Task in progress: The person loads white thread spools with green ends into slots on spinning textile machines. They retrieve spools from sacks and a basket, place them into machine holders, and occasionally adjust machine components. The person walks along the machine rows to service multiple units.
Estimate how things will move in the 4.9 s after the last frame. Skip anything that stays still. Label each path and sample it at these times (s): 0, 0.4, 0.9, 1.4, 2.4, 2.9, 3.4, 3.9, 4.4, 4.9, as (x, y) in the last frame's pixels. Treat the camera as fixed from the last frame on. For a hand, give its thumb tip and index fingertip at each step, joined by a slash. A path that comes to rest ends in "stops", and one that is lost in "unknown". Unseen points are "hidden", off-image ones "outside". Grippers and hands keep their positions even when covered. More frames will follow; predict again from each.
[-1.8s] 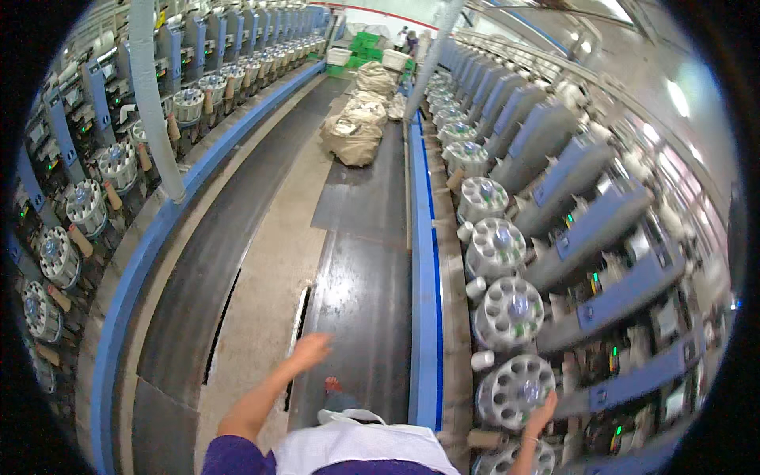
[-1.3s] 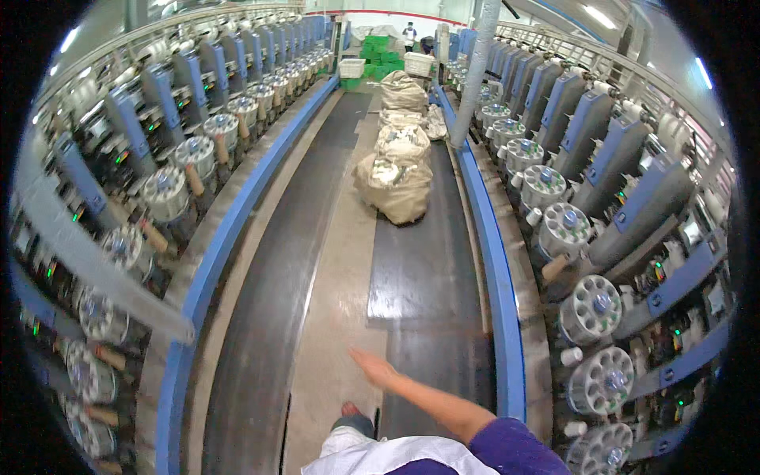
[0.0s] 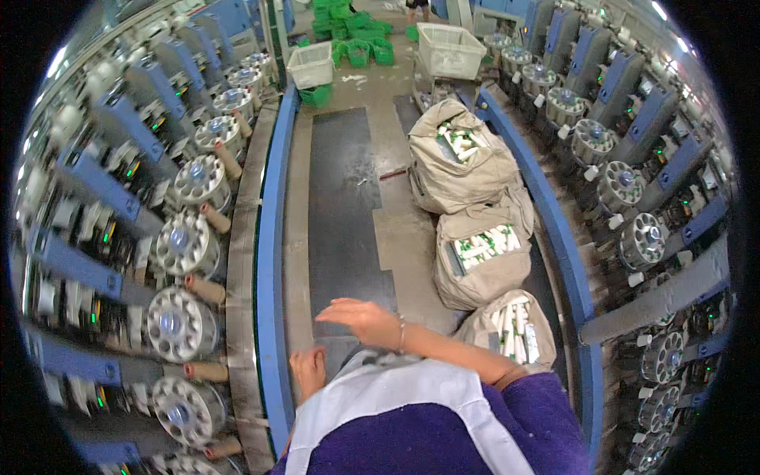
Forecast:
white plastic basket cart: (450, 51) (450, 51) (450, 51) (447, 50) (447, 44) (446, 56) (457, 52) (472, 43) stops
brown cardboard cone: hidden hidden hidden (501, 63) (501, 63) (501, 63) (495, 51) (490, 16) (496, 19) (524, 27)
left hand: (319, 354)/(322, 348) (369, 153)/(374, 148) (331, 96)/(333, 96) (361, 60)/(364, 61) (457, 25)/(460, 26) (489, 51)/(490, 52) (497, 48)/(498, 50) (490, 15)/(499, 17) (500, 15)/(504, 23) (523, 24)/(527, 23)
right hand: (362, 317)/(336, 309) (446, 181)/(438, 173) (374, 65)/(368, 62) (419, 30)/(421, 25) (434, 25)/(437, 25) (444, 32)/(449, 32) (459, 29)/(461, 31) (493, 8)/(499, 17) (528, 25)/(529, 30) (522, 16)/(521, 16)

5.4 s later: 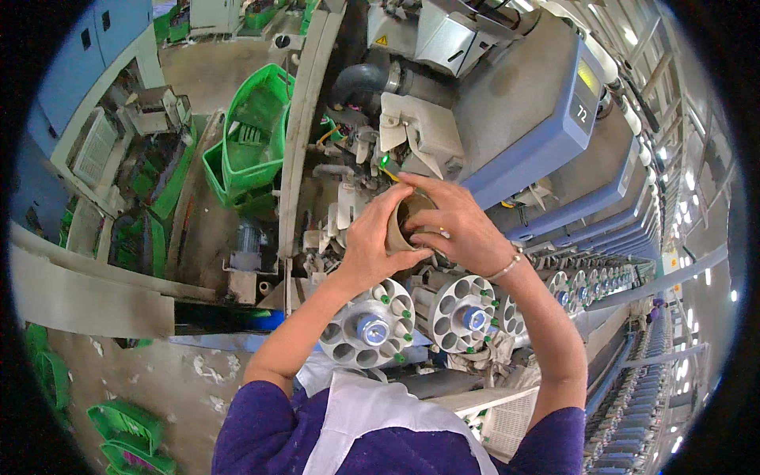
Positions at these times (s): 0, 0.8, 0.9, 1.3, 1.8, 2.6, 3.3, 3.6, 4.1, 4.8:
brown cardboard cone: (406, 222) outside outside outside hidden hidden hidden hidden hidden hidden
white thread spool with green end: hidden hidden hidden hidden hidden hidden hidden (429, 443) (534, 471) (552, 469)
left hand: (422, 251)/(402, 193) outside outside outside (439, 201)/(447, 198) (438, 348)/(458, 342) (432, 437)/(438, 431) (429, 452)/(426, 436) (539, 472)/(536, 472) (549, 461)/(548, 466)
right hand: (418, 224)/(413, 209) outside outside outside (537, 23)/(570, 15) outside outside outside outside outside/(546, 471)

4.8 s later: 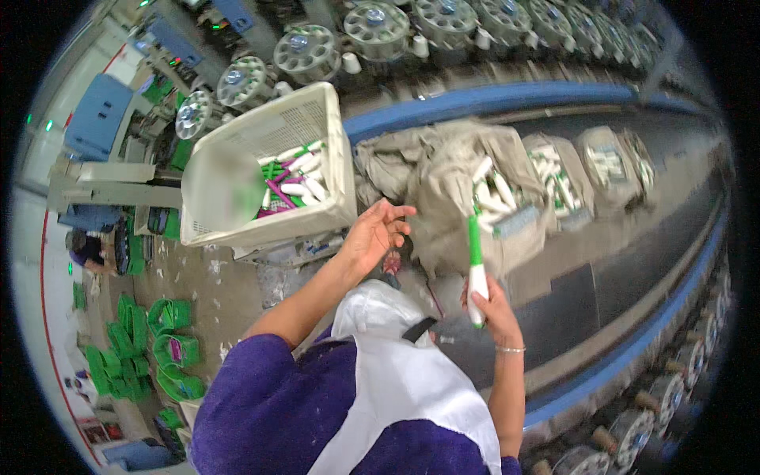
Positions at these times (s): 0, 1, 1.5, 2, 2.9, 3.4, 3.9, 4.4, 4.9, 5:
white thread spool with green end: (476, 271) (355, 26) (323, 31) hidden hidden hidden hidden hidden hidden hidden
left hand: (380, 201)/(389, 219) (305, 47)/(304, 46) (283, 72)/(273, 61) (341, 96)/(346, 85) (516, 247)/(510, 244) (671, 217)/(670, 218) (631, 148)/(626, 147) (701, 168)/(701, 168) (672, 108)/(670, 108) (677, 100)/(675, 101)
right hand: (471, 294)/(470, 281) (349, 30)/(352, 30) (319, 37)/(317, 33) (464, 197)/(458, 191) (617, 351)/(628, 338) (654, 315)/(657, 309) (711, 210)/(711, 201) (699, 243)/(698, 245) (701, 144)/(700, 142) (702, 153)/(701, 154)

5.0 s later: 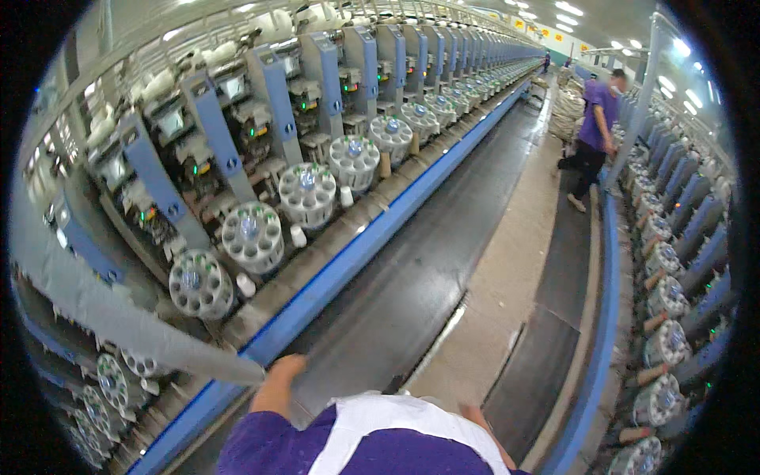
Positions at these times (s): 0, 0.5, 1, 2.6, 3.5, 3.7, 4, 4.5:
left hand: (299, 362)/(298, 362) (421, 191)/(427, 179) (424, 110)/(422, 102) (440, 33)/(437, 30) (507, 103)/(508, 105) (529, 90)/(531, 89) (524, 86)/(526, 86) (538, 83)/(538, 83)
right hand: (460, 403)/(460, 400) (512, 245)/(510, 248) (508, 216)/(508, 221) (434, 89)/(431, 85) (525, 114)/(523, 112) (547, 123)/(546, 123) (534, 91)/(531, 88) (549, 90)/(547, 88)

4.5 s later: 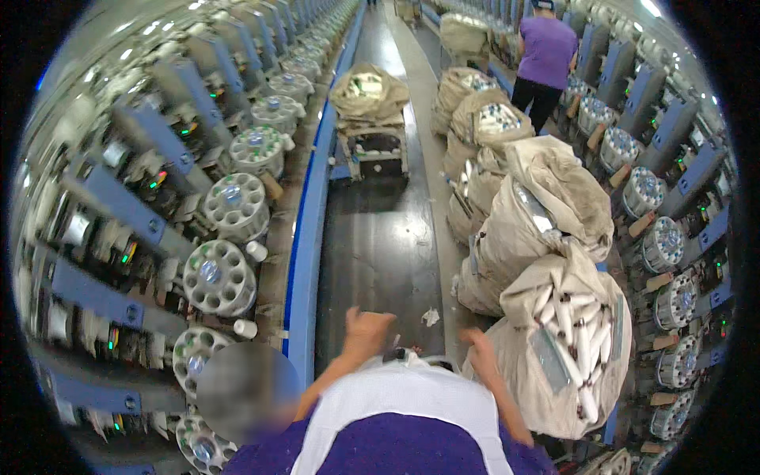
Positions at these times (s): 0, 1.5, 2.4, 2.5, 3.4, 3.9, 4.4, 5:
left hand: (386, 330)/(391, 323) (349, 79)/(346, 80) (354, 56)/(353, 59) (351, 54)/(349, 57) (355, 15)/(355, 15) (362, 9)/(364, 9) (355, 11)/(356, 11) (356, 0)/outside
right hand: (473, 347)/(462, 333) (413, 41)/(405, 41) (377, 30)/(371, 30) (372, 31)/(367, 31) (359, 14)/(356, 14) (397, 23)/(398, 25) (372, 11)/(371, 12) (365, 7)/(366, 7)

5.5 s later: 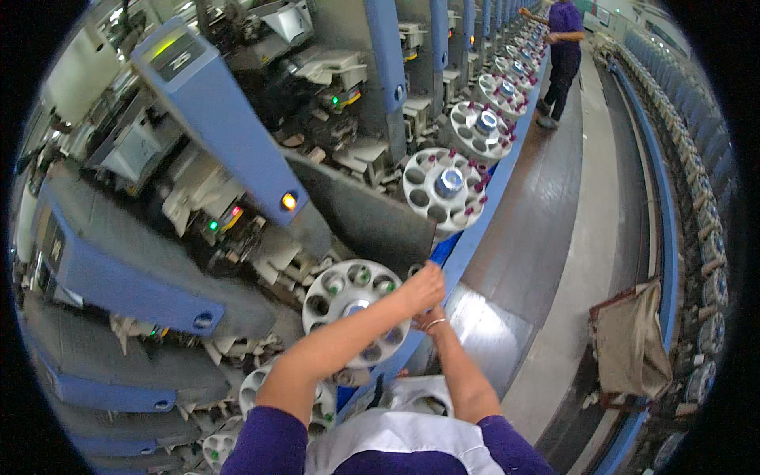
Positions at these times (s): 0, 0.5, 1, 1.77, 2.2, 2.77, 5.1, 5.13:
brown cardboard cone: (417, 274) (409, 275) (235, 335) (223, 248) (162, 236) (76, 122) hidden hidden
left hand: (432, 293)/(431, 285) (402, 301)/(394, 282) (216, 338)/(225, 315) (265, 232)/(232, 232) (241, 232)/(197, 223) (107, 73)/(77, 79) outside outside
right hand: (436, 289)/(414, 296) (411, 305)/(406, 307) (280, 268)/(269, 267) (223, 165)/(232, 165) (197, 216)/(186, 213) unknown

